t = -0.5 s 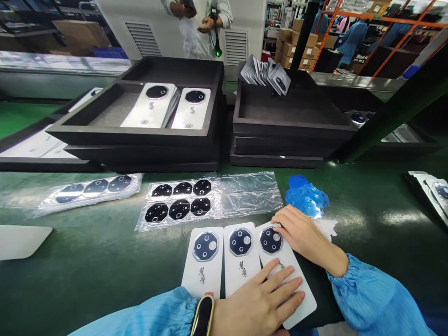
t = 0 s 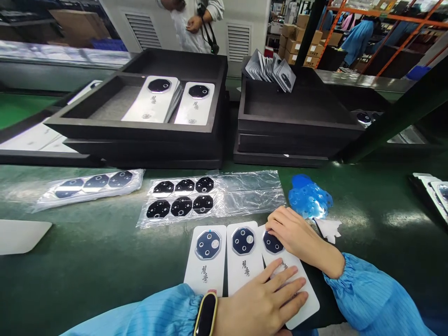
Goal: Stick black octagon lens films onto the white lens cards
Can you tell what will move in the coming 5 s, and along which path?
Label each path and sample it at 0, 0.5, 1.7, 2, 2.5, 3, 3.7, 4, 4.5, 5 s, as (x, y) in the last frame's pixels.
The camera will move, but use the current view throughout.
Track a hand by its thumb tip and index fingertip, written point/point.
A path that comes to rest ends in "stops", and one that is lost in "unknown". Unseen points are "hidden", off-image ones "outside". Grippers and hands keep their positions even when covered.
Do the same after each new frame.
blue protective film: (273, 241) (273, 241) (273, 241) (273, 241) (274, 241) (292, 229) (307, 206) (306, 203) hidden hidden
left hand: outside/(306, 295) outside/(305, 294) outside/(307, 295) (300, 335)/(307, 293) outside/(306, 294) outside/(306, 295) (304, 320)/(306, 301) (303, 314)/(304, 298) (302, 311)/(304, 298) (303, 332)/(304, 297)
right hand: (271, 224)/(270, 234) (275, 224)/(269, 235) (282, 227)/(278, 231) (272, 227)/(267, 232) (269, 233)/(269, 240) (293, 221)/(295, 232) (307, 197)/(297, 196) (316, 192)/(303, 194) (269, 225)/(271, 230) (276, 212)/(271, 219)

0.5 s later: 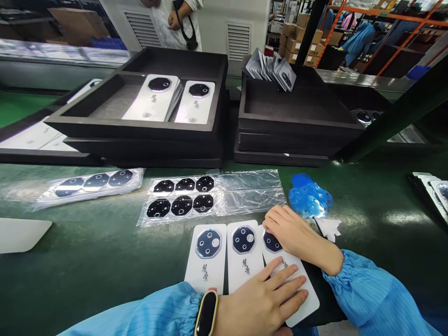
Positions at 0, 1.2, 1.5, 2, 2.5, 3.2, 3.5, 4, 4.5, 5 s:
blue protective film: (273, 241) (273, 241) (273, 241) (274, 240) (292, 227) (307, 205) (306, 202) hidden hidden hidden
left hand: (298, 335)/(305, 292) (299, 334)/(307, 293) (300, 333)/(307, 291) (299, 333)/(306, 292) (301, 334)/(306, 293) (305, 318)/(306, 298) (304, 312)/(304, 296) (302, 309)/(304, 295) (303, 330)/(304, 295) (300, 330)/(304, 295)
right hand: (275, 223)/(269, 234) (282, 225)/(279, 230) (273, 226)/(267, 230) (269, 232)/(269, 239) (294, 219)/(295, 230) (307, 195)/(297, 195) (316, 191)/(303, 193) (269, 224)/(271, 229) (276, 211)/(271, 218) (272, 219)/(273, 227)

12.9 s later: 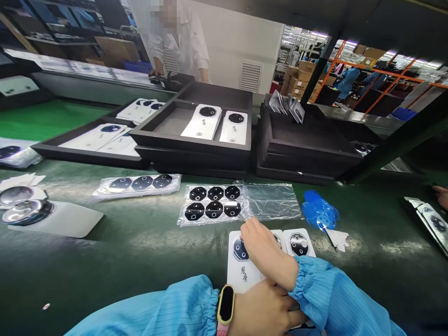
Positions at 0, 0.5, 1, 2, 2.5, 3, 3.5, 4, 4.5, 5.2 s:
blue protective film: (242, 248) (242, 248) (242, 248) (251, 247) (246, 246) (240, 244) (250, 233) (243, 234) (240, 228) (326, 214)
left hand: outside/(304, 315) outside/(306, 315) outside/(308, 314) (288, 314)/(318, 310) unknown
right hand: (248, 234)/(243, 241) (253, 248)/(248, 255) (248, 238)/(246, 242) (251, 258)/(252, 253) unknown

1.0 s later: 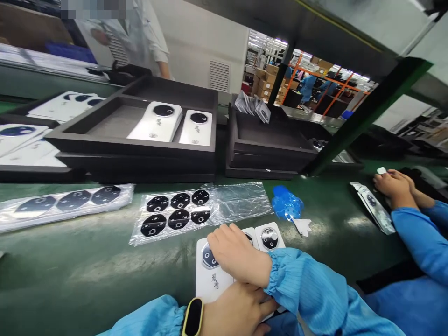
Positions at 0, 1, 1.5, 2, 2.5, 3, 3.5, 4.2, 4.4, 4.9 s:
blue protective film: (211, 256) (218, 252) (210, 253) (202, 253) (213, 239) (207, 241) (206, 235) (290, 206) hidden hidden
small white wipe: (302, 226) (302, 226) (302, 226) (302, 226) (302, 226) (302, 226) (302, 226) (301, 227) (304, 225) (295, 237)
left hand: (272, 335)/(278, 304) (261, 310)/(287, 297) unknown
right hand: (216, 244)/(214, 248) (217, 265)/(217, 259) unknown

